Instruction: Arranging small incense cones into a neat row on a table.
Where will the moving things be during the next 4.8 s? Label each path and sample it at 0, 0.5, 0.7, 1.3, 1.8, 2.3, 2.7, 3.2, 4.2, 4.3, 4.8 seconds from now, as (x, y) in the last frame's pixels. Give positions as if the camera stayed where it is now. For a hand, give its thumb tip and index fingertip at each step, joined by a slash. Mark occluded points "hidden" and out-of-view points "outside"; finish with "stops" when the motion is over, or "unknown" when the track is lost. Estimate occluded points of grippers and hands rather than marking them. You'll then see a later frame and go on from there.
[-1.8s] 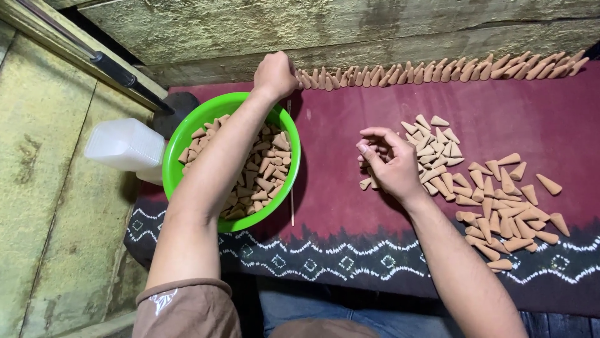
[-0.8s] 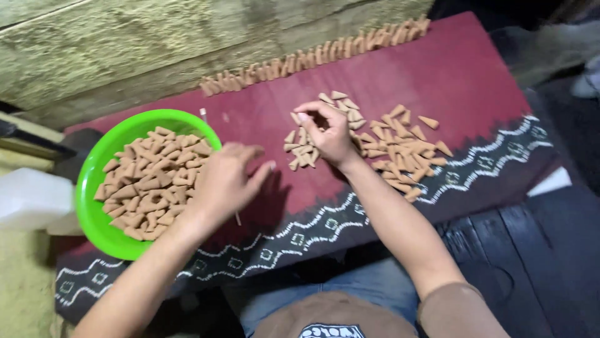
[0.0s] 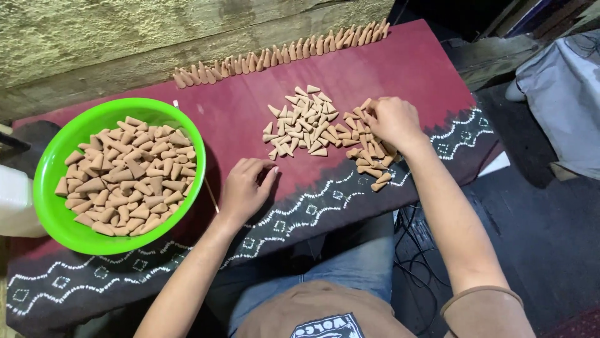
tan incense cone: hidden hidden hidden hidden (296, 169) (289, 170) (283, 170) (282, 171) (396, 44) (394, 39) (389, 37)
tan incense cone: hidden hidden hidden hidden (285, 171) hidden hidden hidden (398, 50) (396, 46) (392, 42)
left hand: (276, 170)/(275, 166) (274, 172)/(275, 166) (273, 172)/(274, 165) (282, 173)/(286, 170) (282, 175)/(283, 166) (278, 174)/(276, 166) (281, 175)/(281, 166) (284, 178)/(282, 167) (284, 166)/(283, 159) stops
right hand: (367, 116)/(370, 114) (363, 112)/(364, 118) (362, 115)/(366, 116) (296, 177)/(290, 172) (294, 175)/(287, 164) (289, 166)/(284, 159) (285, 171)/(288, 164) (287, 168)/(283, 166) (409, 42)/(400, 39) (401, 38)/(398, 35) (395, 36)/(391, 34)

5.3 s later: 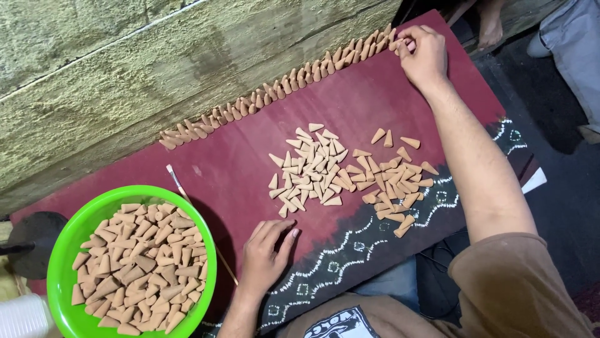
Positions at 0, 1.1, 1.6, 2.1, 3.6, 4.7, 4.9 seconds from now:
tan incense cone: (395, 44) (398, 43) (395, 37) (402, 34) (404, 35) (395, 43) (395, 43)
right hand: (402, 41)/(399, 38) (409, 44)/(400, 42) (397, 53)/(401, 36) (420, 45)/(411, 31) (409, 33)/(407, 30) unknown

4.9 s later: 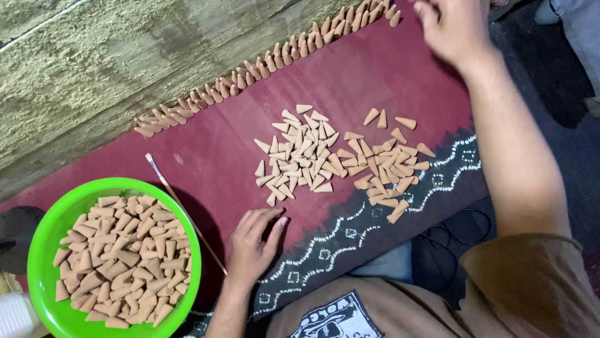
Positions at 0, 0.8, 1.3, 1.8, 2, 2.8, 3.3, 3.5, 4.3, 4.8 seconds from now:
tan incense cone: (371, 116) hidden hidden hidden hidden (375, 24) (372, 23) (371, 21) (367, 25) (367, 25)
tan incense cone: (382, 119) hidden hidden hidden hidden (404, 17) (400, 24) (398, 26) (391, 37) (377, 28)
left hand: (284, 223)/(281, 211) (288, 226)/(287, 220) (285, 193)/(285, 189) (255, 154)/(251, 146) (255, 151)/(247, 141) (251, 147)/(244, 137) stops
right hand: (415, 14)/(406, 13) (372, 129)/(368, 127) (383, 128)/(375, 116) (371, 133)/(363, 130) (376, 98)/(368, 94) (385, 16)/(382, 14) (380, 14)/(379, 9) (386, 3)/(393, 7) (393, 28)/(391, 23) (378, 22)/(375, 23)

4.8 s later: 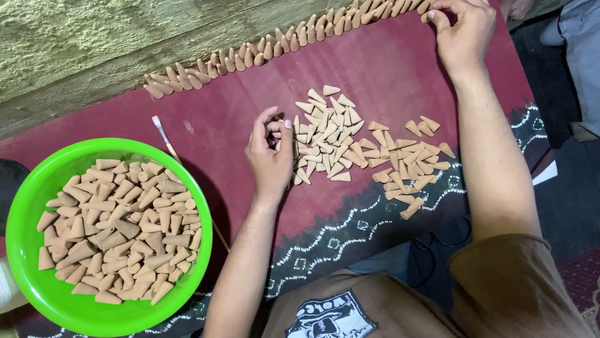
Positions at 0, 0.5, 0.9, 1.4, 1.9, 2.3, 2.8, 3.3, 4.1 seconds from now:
tan incense cone: (413, 128) (413, 128) (414, 129) (361, 140) (339, 156) (351, 164) (384, 153) (383, 163) (374, 178)
left hand: (285, 122)/(278, 111) (288, 122)/(280, 111) (290, 124)/(280, 110) (313, 141)/(313, 134) (339, 169)/(336, 163) (335, 165)/(338, 163) (344, 172)/(346, 169) (352, 174)/(357, 167) (358, 185)/(355, 167)
right hand: (428, 10)/(426, 11) (423, 53)/(424, 46) (414, 137)/(414, 125) (357, 147)/(359, 129) (341, 145)/(343, 132) (353, 147)/(356, 132) (390, 150)/(390, 137) (389, 161)/(389, 147) (379, 165)/(390, 165)

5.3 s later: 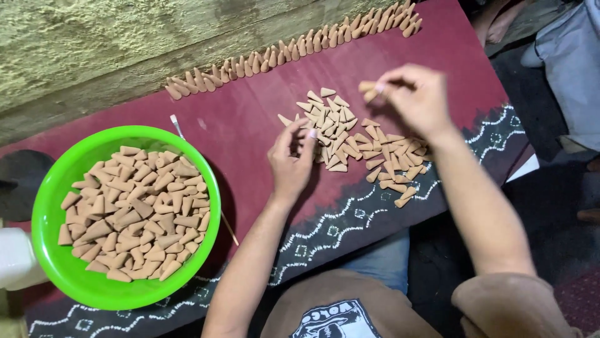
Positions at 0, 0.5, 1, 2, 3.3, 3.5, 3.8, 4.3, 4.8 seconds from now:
tan incense cone: (367, 86) (394, 33) (393, 28) (398, 29) (398, 29) (398, 29) (398, 29) (398, 29) hidden
tan incense cone: (371, 95) (400, 37) (397, 35) (403, 35) (403, 35) (403, 35) (403, 35) (403, 35) hidden
tan incense cone: hidden hidden hidden hidden (380, 133) (387, 131) (387, 130) (386, 112) (391, 34)
tan incense cone: hidden hidden hidden hidden hidden (389, 139) (390, 137) (391, 118) (394, 42)
left hand: (314, 134)/(310, 121) (296, 124)/(292, 116) (296, 124)/(292, 114) (305, 128)/(301, 117) (307, 133)/(301, 119) (307, 133)/(302, 118) (307, 133)/(302, 119) (309, 132)/(304, 119) (307, 128)/(302, 115)
right hand: (374, 88)/(376, 83) (401, 26)/(397, 27) (400, 28)/(399, 23) (393, 143)/(389, 133) (380, 141)/(375, 132) (388, 130)/(385, 125) (394, 129)/(391, 124) (396, 112)/(394, 110) (397, 35)/(396, 31)

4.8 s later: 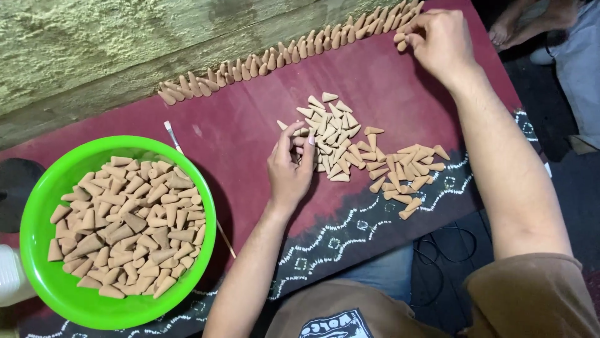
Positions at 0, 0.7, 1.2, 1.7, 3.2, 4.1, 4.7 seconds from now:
tan incense cone: (373, 131) (373, 131) (373, 131) (371, 129) (382, 106) (382, 35) (387, 38)
tan incense cone: (372, 142) (372, 142) (372, 142) (372, 142) (387, 103) (386, 42) (394, 40)
right hand: (405, 37)/(405, 34) (400, 32)/(397, 30) (388, 72)/(385, 68) (378, 135)/(371, 125) (388, 112)/(389, 95) (389, 32)/(389, 28) (397, 23)/(394, 14)

